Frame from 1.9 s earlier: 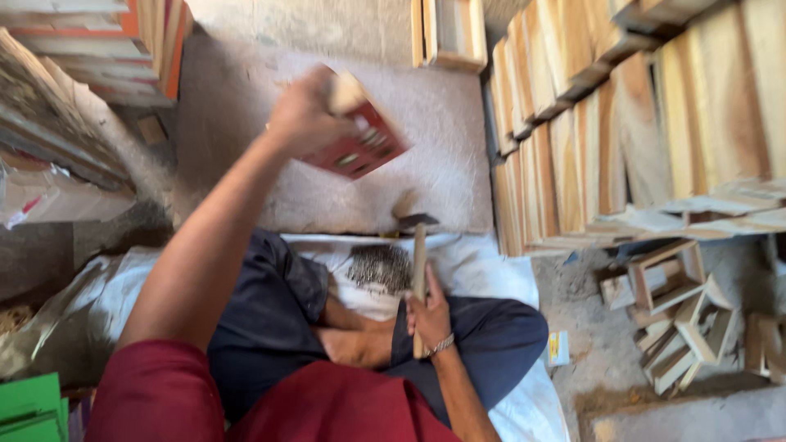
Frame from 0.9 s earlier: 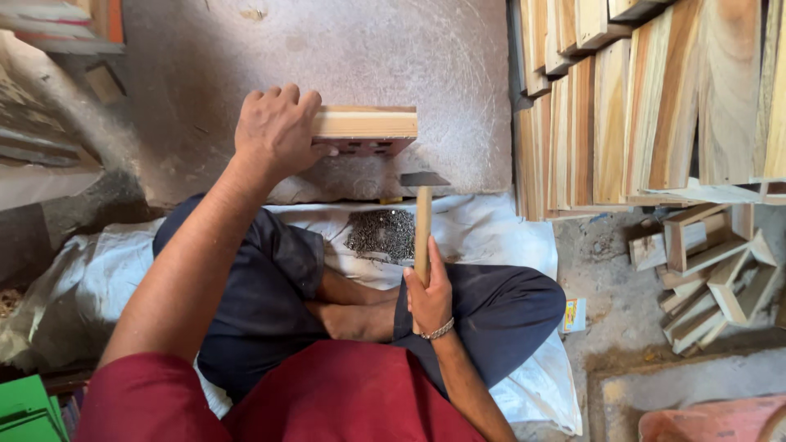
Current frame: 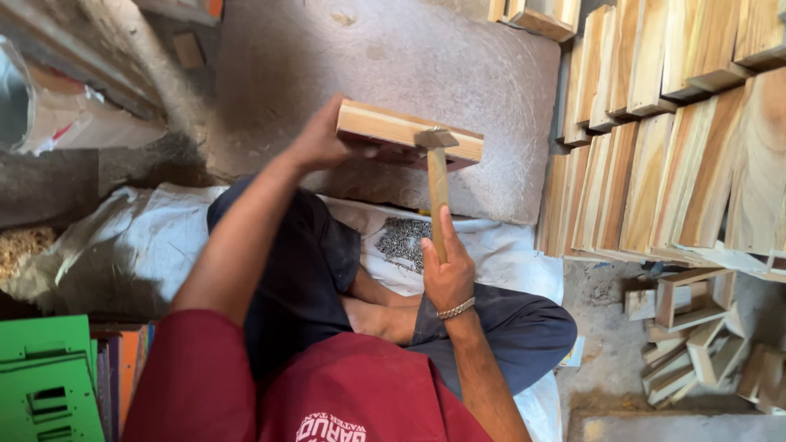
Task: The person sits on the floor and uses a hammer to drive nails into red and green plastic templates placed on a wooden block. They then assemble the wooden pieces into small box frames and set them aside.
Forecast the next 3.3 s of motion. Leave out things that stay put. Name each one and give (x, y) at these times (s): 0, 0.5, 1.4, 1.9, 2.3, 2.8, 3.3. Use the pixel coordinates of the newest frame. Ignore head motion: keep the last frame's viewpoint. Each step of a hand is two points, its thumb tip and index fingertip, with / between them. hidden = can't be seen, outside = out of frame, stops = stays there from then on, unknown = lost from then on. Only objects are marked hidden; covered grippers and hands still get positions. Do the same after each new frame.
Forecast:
wooden box with red faceplate: (409, 135) (407, 135) (381, 107) (343, 96) (356, 106) (369, 142) (379, 140)
hammer with wooden handle: (437, 190) (398, 137) (451, 228) (442, 243) (441, 243) (462, 245) (434, 253)
left hand: (369, 150)/(355, 108) (371, 134)/(357, 105) (346, 103)/(347, 113) (309, 130)/(322, 141) (336, 184)/(352, 153) (409, 171)/(395, 147) (354, 102)/(331, 89)
right hand: (423, 240)/(447, 205) (395, 214)/(411, 169) (433, 265)/(457, 228) (429, 264)/(448, 235) (430, 263)/(447, 234) (442, 264)/(466, 241) (420, 279)/(441, 245)

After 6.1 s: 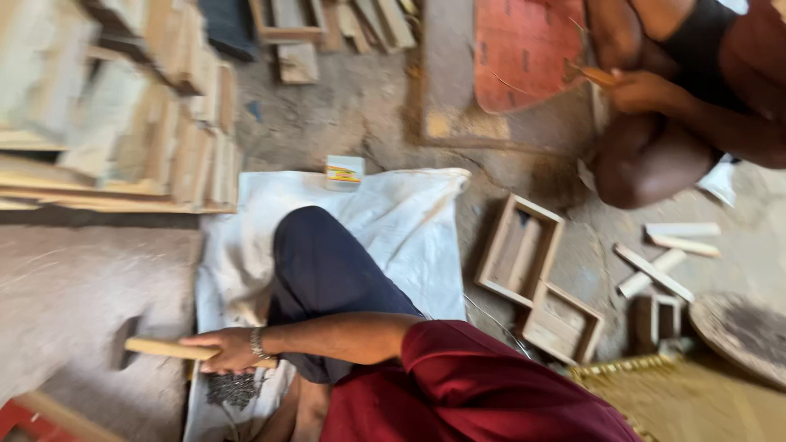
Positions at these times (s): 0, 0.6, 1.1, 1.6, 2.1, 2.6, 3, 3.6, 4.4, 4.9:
wooden box with red faceplate: (49, 424) outside hidden hidden hidden hidden hidden hidden hidden hidden
hammer with wooden handle: (178, 350) (193, 270) (183, 276) (144, 265) (148, 262) (144, 264) (151, 271) (156, 290) (35, 297) (173, 310)
open wooden box frame: outside outside outside outside outside outside (32, 401) outside outside outside
left hand: (175, 388)/(149, 383) outside unknown
right hand: (204, 370)/(182, 340) (210, 289)/(197, 260) (207, 295)/(189, 266) (172, 288)/(151, 252) (173, 280)/(160, 239) (169, 278)/(155, 239) (176, 290)/(157, 248) (175, 305)/(166, 307) (114, 312)/(104, 294) (220, 336)/(214, 317)

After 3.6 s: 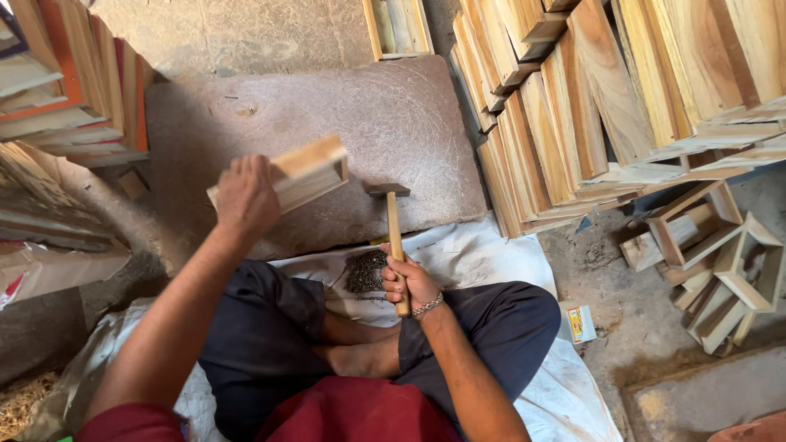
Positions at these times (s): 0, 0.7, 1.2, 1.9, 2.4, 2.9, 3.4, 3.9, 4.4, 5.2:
hammer with wooden handle: (395, 237) (383, 176) (393, 264) (360, 219) (395, 247) (433, 210) (433, 212) (325, 270) (353, 255) (432, 214)
open wooden box frame: (285, 179) (283, 176) (272, 182) (347, 172) (344, 174) (316, 210) stops
green faceplate with cutouts: hidden outside outside outside outside outside outside outside (188, 389) (298, 221)
left hand: (269, 179)/(263, 164) (272, 177)/(270, 172) (266, 208)/(201, 166) (309, 193)/(292, 184) (308, 199)/(295, 187) (243, 287)/(219, 274) outside (172, 364)/(144, 365) (250, 296)/(224, 291) (264, 233)/(241, 219)
right hand: (391, 258)/(382, 248) (386, 231)/(397, 216) (386, 313)/(397, 298) (349, 269)/(360, 247) (382, 295)/(389, 281) (418, 240)/(425, 242) (416, 244)/(423, 248) (327, 314)/(341, 314) (353, 293)/(361, 294) (369, 265)/(374, 227)

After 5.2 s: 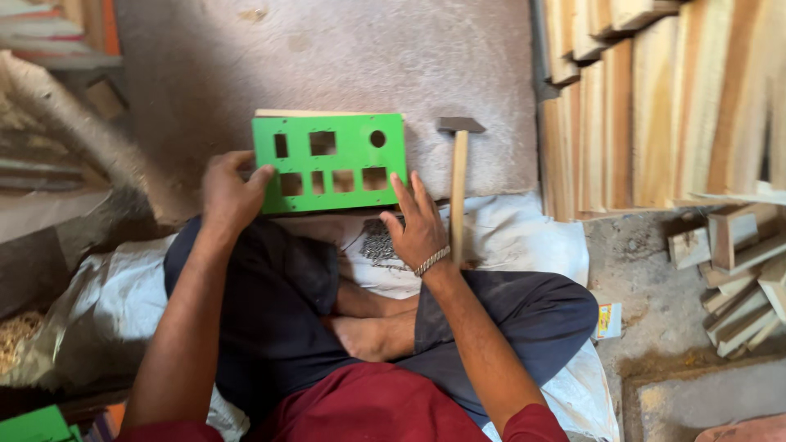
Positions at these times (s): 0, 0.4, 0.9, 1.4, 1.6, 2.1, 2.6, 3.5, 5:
green faceplate with cutouts: (329, 162) (318, 150) (306, 137) (314, 132) (316, 135) (326, 141) (331, 150) (318, 140) (335, 148)
left hand: (271, 167)/(247, 148) (257, 129)/(247, 118) (260, 107)/(265, 90) (260, 113)/(264, 97) (261, 114)/(264, 99) (263, 146)/(267, 140) (266, 161)/(267, 151) (254, 112)/(248, 99) (266, 129)/(263, 120)
right hand: (384, 218)/(396, 178) (388, 207)/(385, 177) (389, 193)/(383, 165) (390, 194)/(383, 167) (390, 193)/(384, 167) (403, 177)/(415, 153) (397, 186)/(410, 160) (382, 195)/(394, 157) (395, 186)/(407, 162)

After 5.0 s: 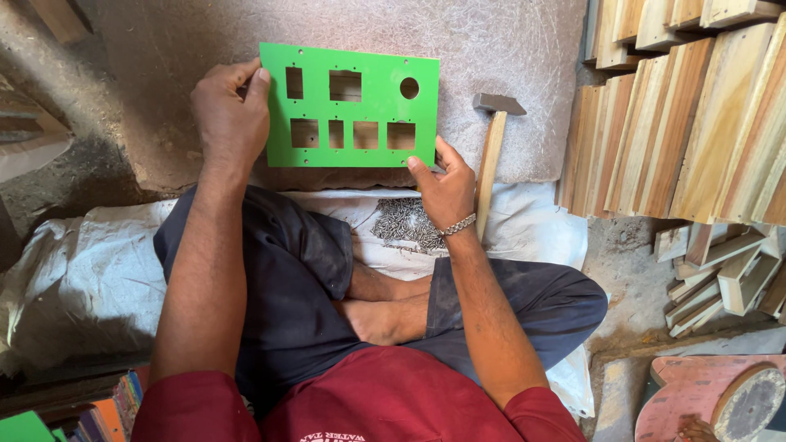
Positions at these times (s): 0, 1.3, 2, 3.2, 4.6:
hammer with wooden handle: (490, 157) (490, 157) (480, 162) (485, 161) (478, 173)
small metal nail: hidden hidden hidden (388, 101) (413, 62)
left hand: (265, 70)/(261, 57) (256, 44)/(265, 39) (401, 242)/(402, 236) (386, 109)/(390, 103) (409, 63)/(412, 61)
right hand: (412, 159)/(427, 132) (404, 168)/(412, 141) (451, 223)/(494, 193) (454, 218)/(494, 190) (496, 173)/(520, 143)

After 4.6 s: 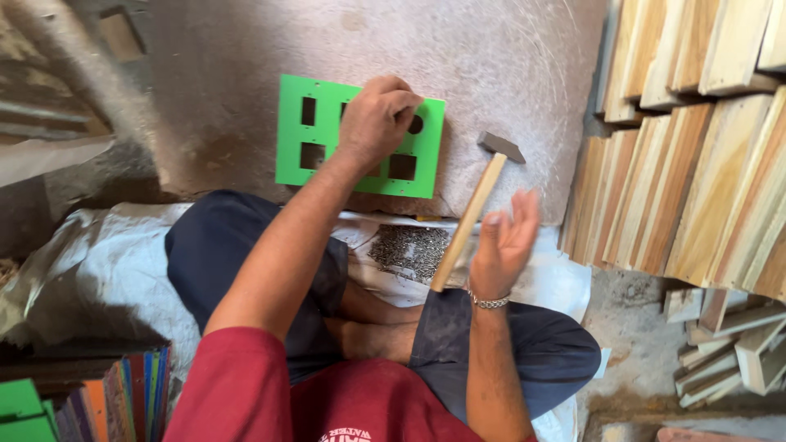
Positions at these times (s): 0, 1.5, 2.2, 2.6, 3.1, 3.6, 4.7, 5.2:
hammer with wooden handle: (473, 209) (467, 172) (439, 148) (439, 146) (735, 262) (484, 179) (475, 208) (464, 147)
left hand: (412, 104)/(415, 102) (403, 101)/(391, 64) (401, 100)/(387, 60) (402, 99)/(385, 58) (385, 93)/(383, 57) (383, 90)/(380, 67) (366, 197)/(389, 99) (374, 198)/(386, 117)
right hand: (489, 210)/(514, 182) (452, 228)/(480, 196) (437, 208)/(456, 172) (438, 209)/(456, 174) (529, 236)/(558, 209) (457, 234)/(484, 212) (457, 251)/(481, 224) (456, 212)/(477, 181)

